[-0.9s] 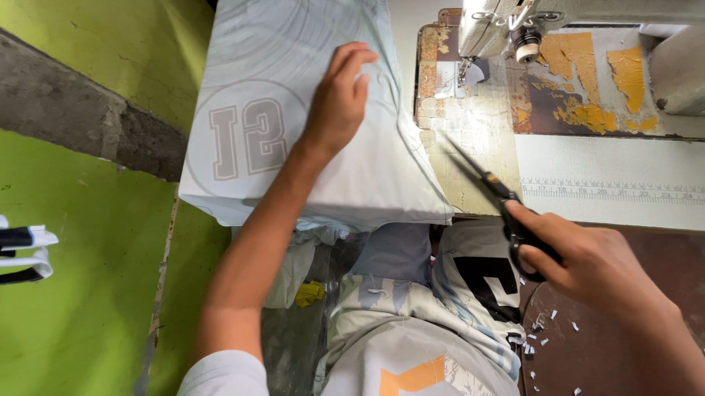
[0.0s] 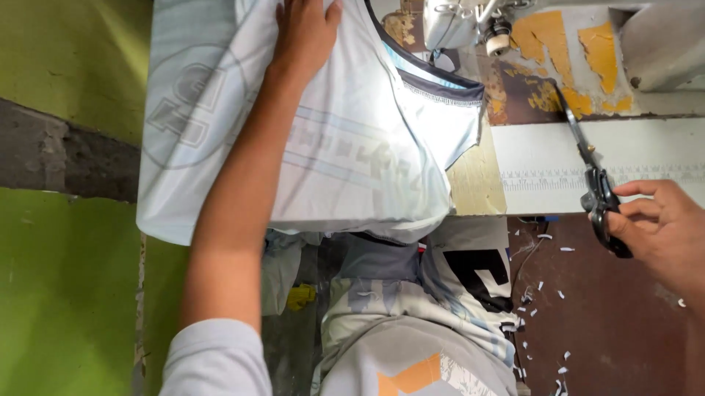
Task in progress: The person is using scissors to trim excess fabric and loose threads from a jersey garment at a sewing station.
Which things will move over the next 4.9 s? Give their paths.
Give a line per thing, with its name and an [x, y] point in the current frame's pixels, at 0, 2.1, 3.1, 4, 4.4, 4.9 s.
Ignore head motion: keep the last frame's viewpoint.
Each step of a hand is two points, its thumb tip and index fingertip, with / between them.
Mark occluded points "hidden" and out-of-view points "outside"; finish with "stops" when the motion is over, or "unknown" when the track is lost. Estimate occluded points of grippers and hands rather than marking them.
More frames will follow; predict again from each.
black-handled scissors: [593, 171] [630, 148] [606, 133] [490, 262] [500, 256] [491, 250]
white and light blue jersey: [308, 126] [179, 158] [276, 162] [266, 162] stops
left hand: [335, 3]/outside [333, 25]/[350, 3] [403, 172]/[395, 168] [412, 191]/[397, 175] [413, 190]/[396, 173] [417, 195]/[398, 171]
right hand: [606, 215]/[619, 192] [393, 179]/[383, 139] [604, 174]/[629, 154] [523, 279]/[529, 290] [539, 276]/[541, 284] [521, 271]/[525, 280]

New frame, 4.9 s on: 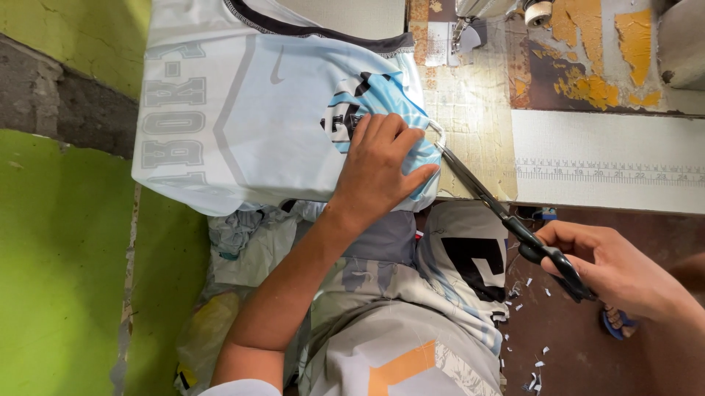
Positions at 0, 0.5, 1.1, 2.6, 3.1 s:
black-handled scissors: [518, 228] [512, 225] [523, 242] [439, 234] [625, 259]
white and light blue jersey: [281, 116] [280, 116] [283, 120] [269, 125] [270, 135]
left hand: [436, 170]/[420, 142] [436, 169]/[420, 137] [407, 128]/[424, 99] [414, 165]/[412, 129] [265, 76]/[245, 38]
right hand: [534, 258]/[536, 267] [534, 257]/[537, 266] [547, 269]/[528, 285] [453, 263]/[452, 275] [626, 262]/[597, 251]

